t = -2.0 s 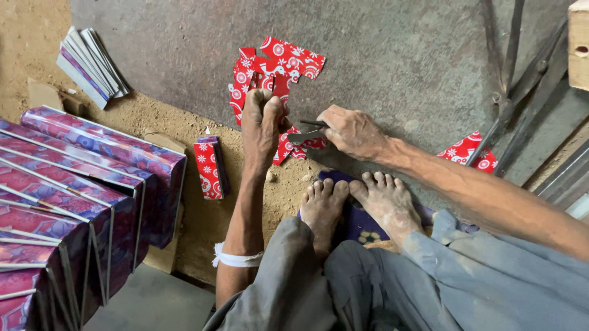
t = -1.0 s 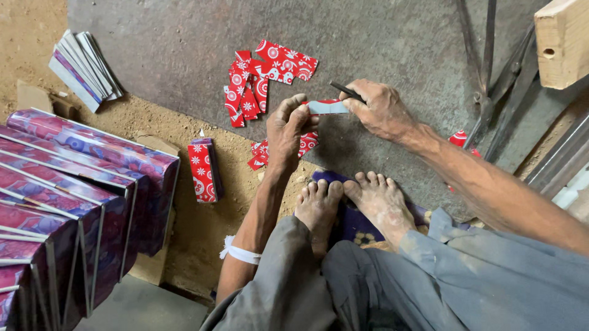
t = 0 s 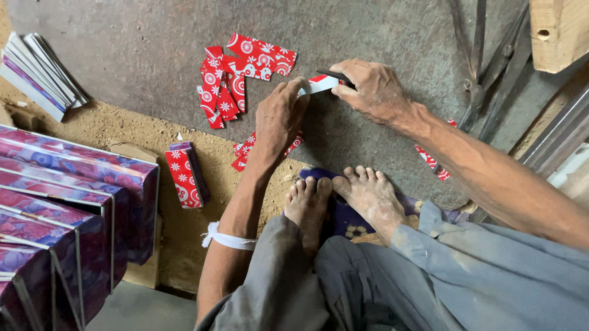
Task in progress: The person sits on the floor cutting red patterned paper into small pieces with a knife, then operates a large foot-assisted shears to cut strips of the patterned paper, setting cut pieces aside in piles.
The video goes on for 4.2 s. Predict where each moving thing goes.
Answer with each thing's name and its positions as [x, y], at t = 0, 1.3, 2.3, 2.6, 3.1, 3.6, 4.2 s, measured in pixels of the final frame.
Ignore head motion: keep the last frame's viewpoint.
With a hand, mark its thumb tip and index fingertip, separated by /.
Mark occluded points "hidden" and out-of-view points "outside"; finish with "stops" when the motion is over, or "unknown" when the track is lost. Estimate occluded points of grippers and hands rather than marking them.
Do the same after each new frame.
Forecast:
dark metal scribing knife: [335, 75] [334, 74] [393, 87] [392, 63] [341, 62] [375, 73] [377, 87]
red patterned strip: [317, 80] [315, 79] [316, 76] [315, 77] [306, 84] [315, 79] [317, 75]
left hand: [306, 97]/[305, 86] [305, 96]/[301, 94] [329, 110]/[327, 81] [331, 112]/[326, 82] [331, 122]/[325, 92] [331, 114]/[327, 84] [331, 111]/[325, 81]
right hand: [337, 90]/[335, 71] [334, 89]/[335, 73] [374, 88]/[376, 78] [354, 68]/[355, 68] [323, 73]/[322, 73] [352, 69]/[348, 72] [353, 79]/[350, 79]

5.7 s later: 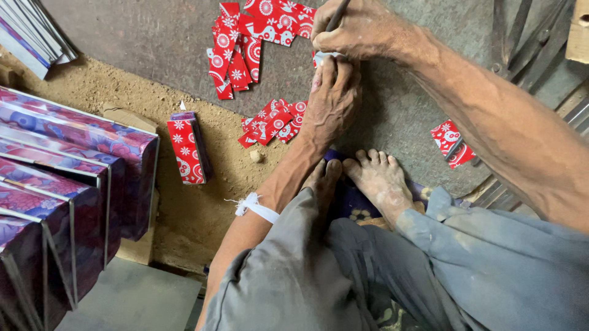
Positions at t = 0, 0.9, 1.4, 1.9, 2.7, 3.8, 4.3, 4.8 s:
dark metal scribing knife: [337, 17] [385, 8] [349, 53] [323, 94] [407, 113] [511, 211] [455, 310] [507, 255]
small pale metal template: [328, 57] [337, 51] [343, 61] [319, 107] [374, 119] [504, 179] [456, 291] hidden
red patterned strip: [318, 56] [337, 46] [341, 67] [310, 119] hidden hidden hidden hidden
left hand: [354, 92]/[351, 61] [347, 85]/[345, 54] [326, 82]/[329, 54] [302, 99]/[301, 97] [275, 142]/[264, 127] outside [417, 51]/[425, 28] [460, 70]/[475, 34]
right hand: [326, 51]/[323, 43] [358, 20]/[367, 21] [352, 73]/[359, 53] [327, 115]/[323, 96] [392, 128]/[393, 119] [492, 197]/[493, 188] [451, 298]/[450, 294] [474, 274]/[475, 268]

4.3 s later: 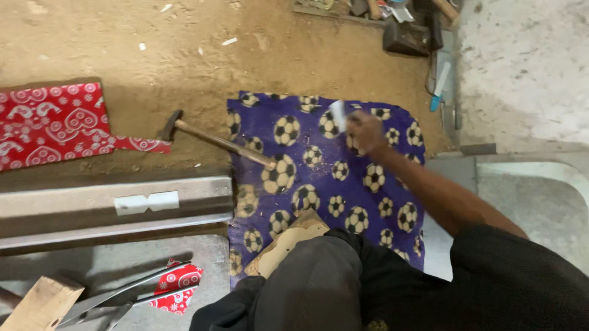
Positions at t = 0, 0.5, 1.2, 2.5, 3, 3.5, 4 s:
dark metal scribing knife: [354, 120] [254, 159] [55, 238] stops
wooden mallet: [41, 306] [41, 306] [41, 306] [41, 306] [32, 328] outside outside
large iron shears: [87, 303] [87, 303] [87, 303] [87, 303] [87, 303] [87, 303] [47, 312]
smaller iron snips: [124, 310] [124, 310] [124, 310] [124, 310] [131, 299] [175, 298] [152, 284]
left hand: [153, 310]/[139, 305] outside outside outside [119, 322]/[114, 320] [175, 311]/[167, 310] [176, 312]/[167, 311]
right hand: [347, 118]/[346, 115] [304, 129]/[301, 123] [120, 212]/[100, 205] [121, 254]/[71, 245] [87, 289]/[26, 289] outside [160, 262]/[156, 249]

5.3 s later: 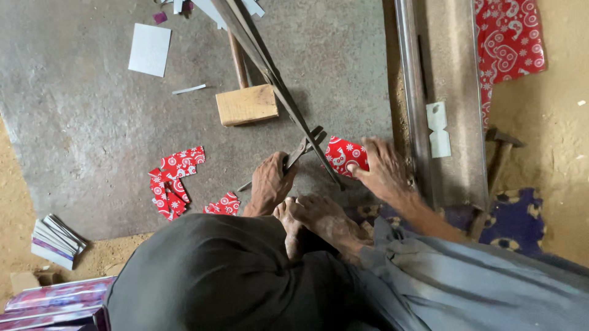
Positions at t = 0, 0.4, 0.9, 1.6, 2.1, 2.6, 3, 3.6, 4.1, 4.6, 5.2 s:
wooden mallet: [247, 105] [247, 105] [247, 105] [247, 105] [247, 105] [247, 105] [247, 105] [247, 105] [255, 115] [267, 163] [267, 165]
large iron shears: [271, 74] [271, 74] [271, 74] [271, 74] [261, 59] [227, 74] [221, 74] [243, 67] [249, 74] [248, 79] [244, 76]
smaller iron snips: [303, 148] [301, 143] [304, 139] [309, 127] [290, 152] [280, 159] [273, 166] [288, 147] stops
left hand: [296, 166]/[285, 163] [292, 161]/[282, 159] [294, 157]/[285, 156] [282, 164]/[274, 162] [290, 160]/[281, 158] [282, 170]/[265, 154] [264, 188]/[249, 171] [256, 177]/[240, 157] [251, 142]/[247, 99] [261, 182]/[265, 150] [279, 169]/[282, 154]
right hand: [347, 170]/[361, 141] [362, 164]/[374, 152] [558, 171]/[565, 162] [413, 157]/[426, 115] [296, 136]/[304, 114] [280, 131]/[278, 116] [275, 130]/[272, 113] [288, 130]/[287, 113] [292, 137]/[295, 120] [292, 135]/[291, 124] [291, 134]/[290, 122]

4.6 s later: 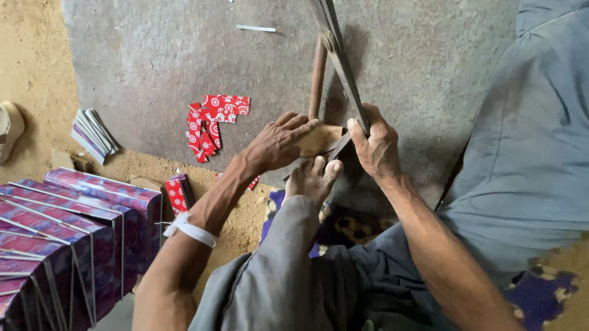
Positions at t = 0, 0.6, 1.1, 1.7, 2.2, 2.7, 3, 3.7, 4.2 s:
red patterned strip: hidden hidden hidden [236, 176] [236, 167] [320, 167] [313, 167] [323, 158] [330, 160]
large iron shears: [331, 40] [329, 35] [343, 60] [334, 58] [334, 55] stops
notched red patterned offcut: [226, 107] [226, 107] [226, 107] [226, 107] [226, 107] [226, 107] [236, 110] [260, 112] [257, 111]
left hand: [299, 152]/[316, 121] [322, 147]/[332, 131] [224, 154]/[222, 146] [233, 187]/[228, 185] [232, 178]/[231, 178] [248, 134]/[245, 110] [236, 120]/[230, 104] [260, 123]/[259, 121] [244, 119]/[245, 106]
right hand: [352, 120]/[356, 107] [351, 117]/[355, 103] [357, 132]/[364, 118] [351, 131]/[358, 116] [353, 132]/[368, 107] [334, 167]/[332, 158] [329, 166]/[327, 156] [339, 160]/[333, 149] [343, 161]/[340, 148]

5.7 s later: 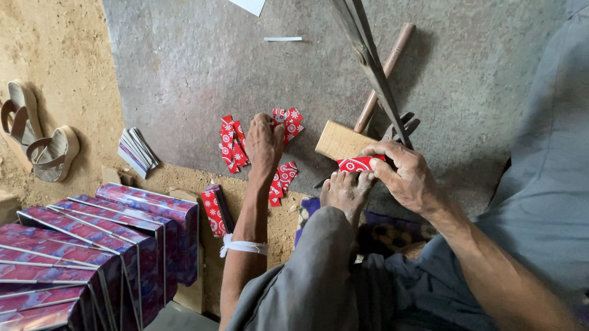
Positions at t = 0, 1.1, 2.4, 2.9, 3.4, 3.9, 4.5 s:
red patterned strip: [361, 164] [369, 162] [381, 168] [399, 159] [403, 157] [495, 73] [448, 84]
left hand: [279, 126]/[269, 125] [357, 175]/[372, 154] [376, 163]/[375, 135] [391, 159]/[395, 143] [392, 155]/[399, 140] [417, 163]/[419, 139] [406, 158]/[410, 140]
right hand: [374, 162]/[368, 151] [374, 165]/[377, 140] [396, 191]/[385, 171] [408, 175]/[407, 161] [405, 191]/[420, 154] [499, 94]/[502, 87] [457, 95]/[456, 90]

